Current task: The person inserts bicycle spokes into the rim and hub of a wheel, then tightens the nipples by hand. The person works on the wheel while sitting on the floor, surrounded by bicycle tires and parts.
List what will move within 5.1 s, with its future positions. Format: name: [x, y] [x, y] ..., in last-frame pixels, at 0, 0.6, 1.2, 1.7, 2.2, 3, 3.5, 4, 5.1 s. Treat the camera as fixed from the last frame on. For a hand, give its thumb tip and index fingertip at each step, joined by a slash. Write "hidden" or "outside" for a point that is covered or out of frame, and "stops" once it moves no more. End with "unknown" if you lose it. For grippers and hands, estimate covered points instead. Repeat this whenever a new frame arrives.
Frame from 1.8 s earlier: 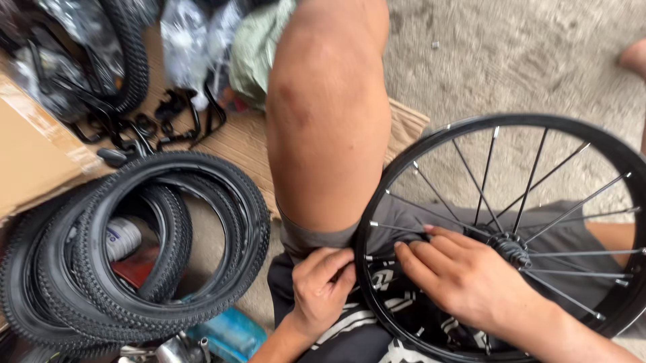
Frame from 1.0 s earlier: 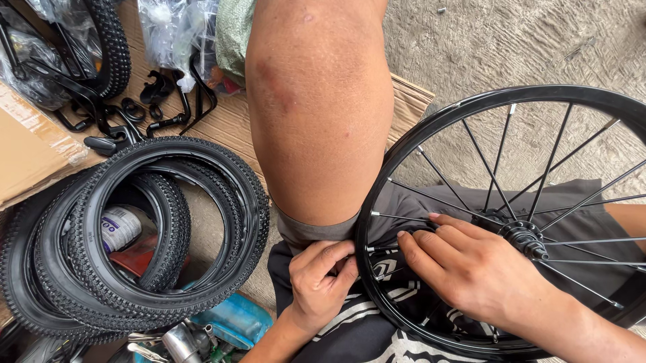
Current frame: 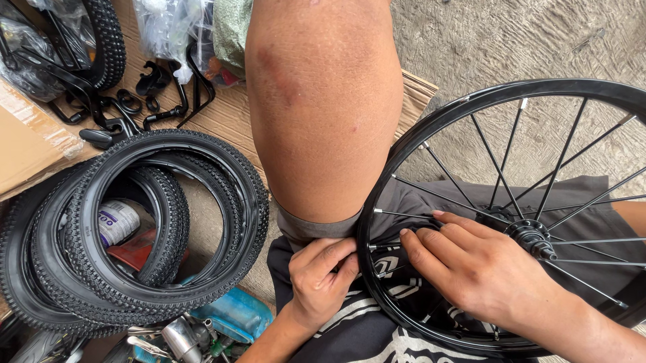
black spoked bicycle wheel: [522, 227] [481, 215] [439, 201] [424, 202] [418, 204] [391, 201] [385, 202] [374, 201] [380, 221]
left hand: [359, 251]/[357, 241] [332, 245]/[332, 234] [305, 231]/[302, 222] [296, 231]/[293, 222] [293, 233]/[291, 222] [278, 231]/[274, 219] [275, 231]/[271, 221] [267, 230]/[263, 218] [276, 254]/[278, 239]
right hand: [436, 273]/[407, 233] [403, 260]/[375, 222] [369, 245]/[343, 209] [356, 245]/[331, 211] [351, 245]/[326, 213] [328, 240]/[304, 210] [324, 241]/[302, 211] [315, 240]/[292, 211] [319, 258]/[302, 231]

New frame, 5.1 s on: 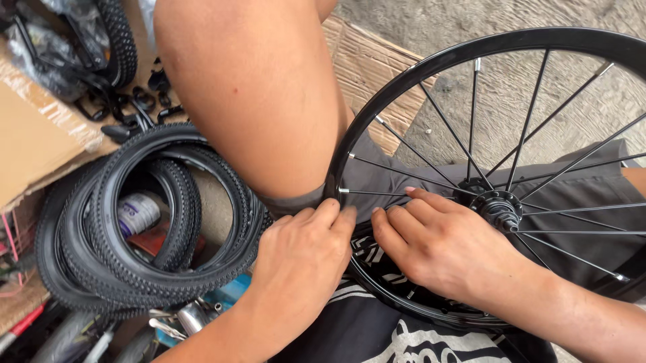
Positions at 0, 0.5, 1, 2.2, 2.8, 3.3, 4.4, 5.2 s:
black spoked bicycle wheel: [497, 197] [504, 194] [519, 209] [484, 206] [472, 202] [467, 202] [448, 213] [444, 209]
left hand: [342, 241]/[345, 221] [336, 247]/[340, 235] [320, 258]/[320, 257] [294, 251]/[295, 245] [287, 245]/[288, 236] [288, 247]/[287, 242] [426, 298]/[429, 242] [412, 262]/[414, 207]
right hand: [402, 247]/[378, 211] [402, 253]/[376, 215] [396, 273]/[364, 232] [368, 265]/[337, 223] [358, 260]/[329, 223] [358, 260]/[330, 221] [512, 304]/[518, 286] [465, 312]/[479, 289]

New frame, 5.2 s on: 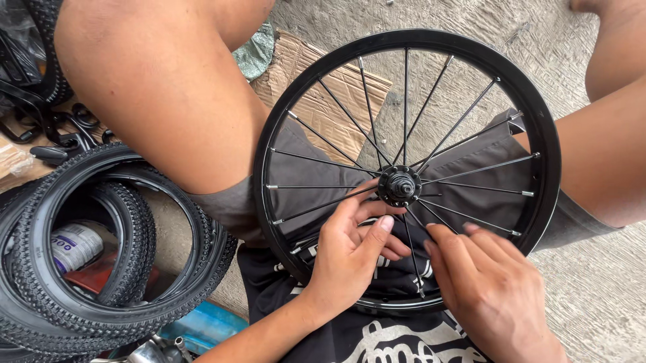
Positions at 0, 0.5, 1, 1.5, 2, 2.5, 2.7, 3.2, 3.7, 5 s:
black spoked bicycle wheel: [404, 179] [398, 174] [395, 180] [396, 177] [399, 182] [402, 156] [395, 152] [419, 158] [422, 157] [409, 152]
left hand: [386, 221]/[383, 184] [394, 224]/[385, 190] [393, 232]/[395, 209] [400, 227]/[409, 218] [374, 243]/[382, 237] [347, 244]/[343, 236] [342, 253]/[342, 247] [366, 242]/[362, 232] [366, 240]/[364, 229] [283, 265]/[273, 219]
right hand: [427, 249]/[433, 229] [421, 254]/[423, 212] [406, 241]/[413, 197] [418, 277]/[414, 218] [420, 268]/[427, 236] [364, 247]/[343, 212] [386, 252]/[353, 221] [401, 250]/[376, 215] [400, 254]/[371, 214] [371, 256]/[334, 224]

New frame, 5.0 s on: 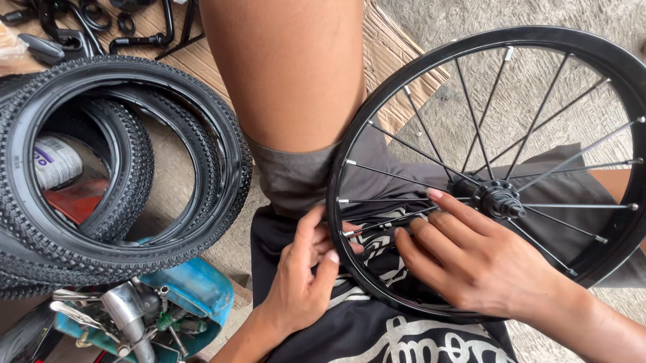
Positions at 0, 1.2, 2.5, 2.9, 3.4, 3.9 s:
black spoked bicycle wheel: [493, 188] [488, 195] [554, 174] [553, 172] [540, 171] [531, 169]
left hand: [332, 250]/[332, 206] outside outside [359, 243]/[357, 233] [362, 230]/[359, 221] [359, 224]/[358, 216]
right hand: [429, 267]/[403, 230] [441, 218]/[437, 209] [480, 236]/[466, 200] [475, 227]/[453, 199] [461, 223]/[440, 197] [453, 215]/[434, 192]

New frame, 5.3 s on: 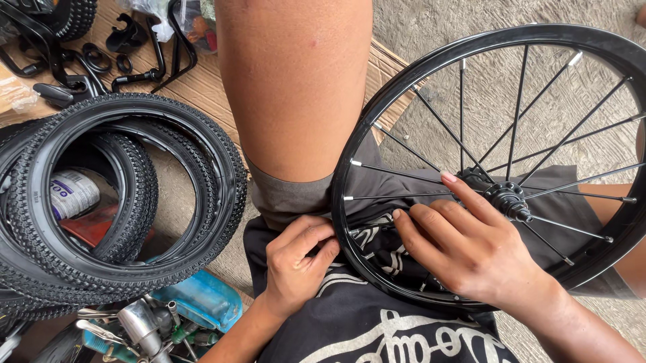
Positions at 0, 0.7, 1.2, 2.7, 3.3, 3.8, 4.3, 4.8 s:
black spoked bicycle wheel: [496, 186] [504, 189] [490, 209] [483, 218] [492, 220] [491, 219] [501, 221] [500, 218]
left hand: [336, 238]/[336, 227] [345, 250]/[346, 237] [342, 258]/[348, 252] [343, 265]/[345, 260] [346, 265]/[346, 261] [351, 267]/[346, 261] [350, 263]/[345, 265] [350, 263]/[348, 260]
right hand: [418, 237]/[399, 214] [424, 242]/[408, 219] [431, 271]/[419, 234] outside outside [640, 135]/outside [560, 85]/[548, 53] [553, 70]/[535, 51]

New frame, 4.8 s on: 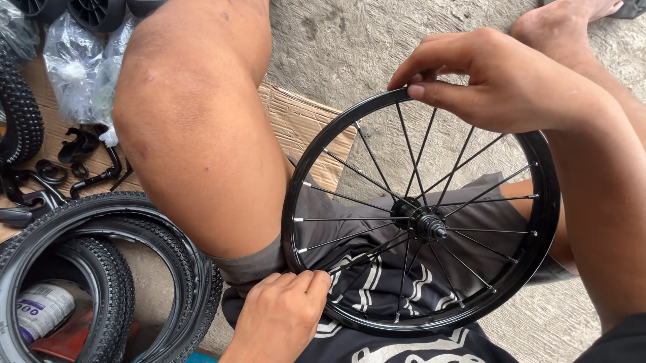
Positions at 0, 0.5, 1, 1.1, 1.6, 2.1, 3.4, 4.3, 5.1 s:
black spoked bicycle wheel: [421, 217] [418, 213] [412, 226] [411, 227] [407, 229] [408, 216] [398, 217] stops
left hand: [318, 293]/[315, 290] [314, 294]/[314, 291] [311, 303]/[307, 297] [309, 305]/[308, 298] [307, 308]/[305, 303] [309, 300]/[303, 298] [290, 304]/[299, 282] [292, 305]/[287, 281] [292, 298]/[276, 279]
right hand: [412, 96]/[398, 84] [459, 86]/[449, 62] [559, 182]/[547, 168] [556, 180]/[548, 167] [549, 172]/[552, 150] [337, 299]/[316, 275] [331, 299]/[310, 280] stops

